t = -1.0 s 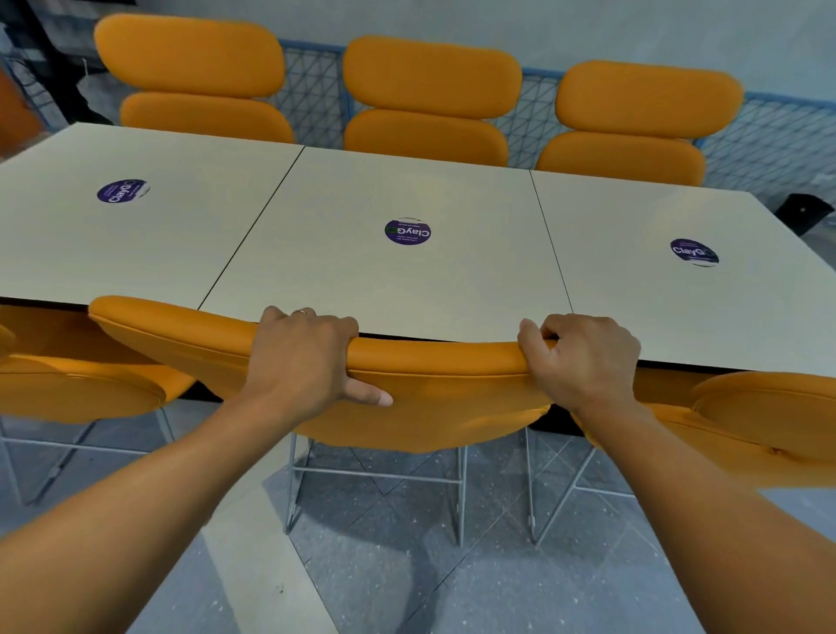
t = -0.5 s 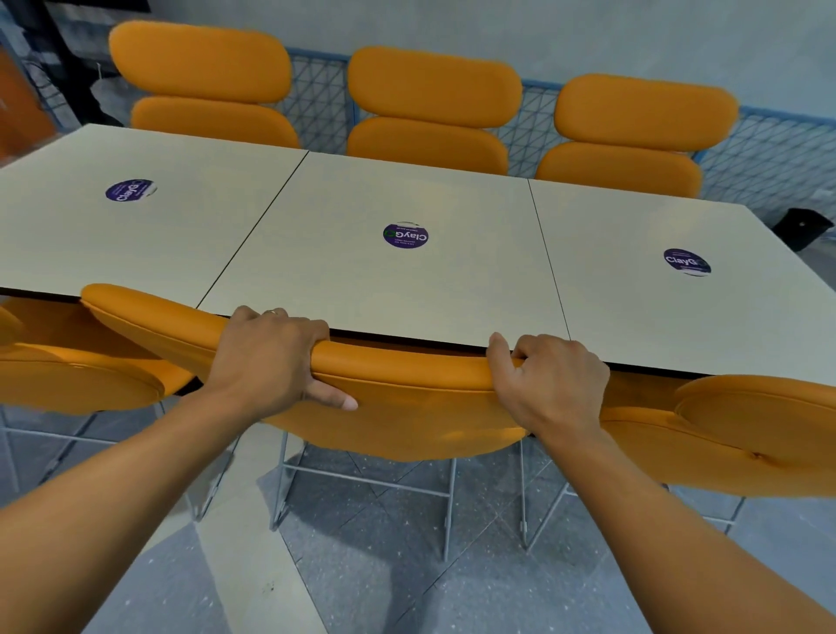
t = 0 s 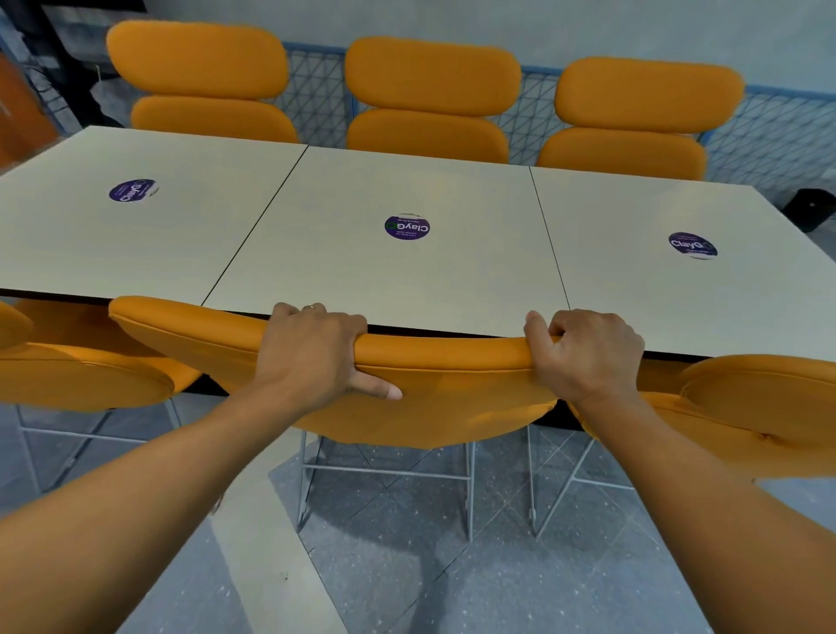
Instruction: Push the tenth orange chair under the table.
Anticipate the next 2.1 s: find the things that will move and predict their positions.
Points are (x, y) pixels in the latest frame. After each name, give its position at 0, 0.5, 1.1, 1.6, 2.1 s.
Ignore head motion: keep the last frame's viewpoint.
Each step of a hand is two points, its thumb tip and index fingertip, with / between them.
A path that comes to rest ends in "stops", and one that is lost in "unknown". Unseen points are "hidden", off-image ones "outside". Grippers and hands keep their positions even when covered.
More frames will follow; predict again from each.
orange chair with metal legs: (395, 393) (389, 411) (396, 405) (406, 413) (404, 418)
left hand: (408, 394)/(357, 351) (388, 407)/(345, 353) (399, 400)/(351, 349) (399, 402)/(355, 348) (392, 371)/(362, 335)
right hand: (539, 312)/(556, 355) (527, 330)/(547, 376) (539, 325)/(559, 366) (538, 329)/(559, 369) (528, 326)/(552, 367)

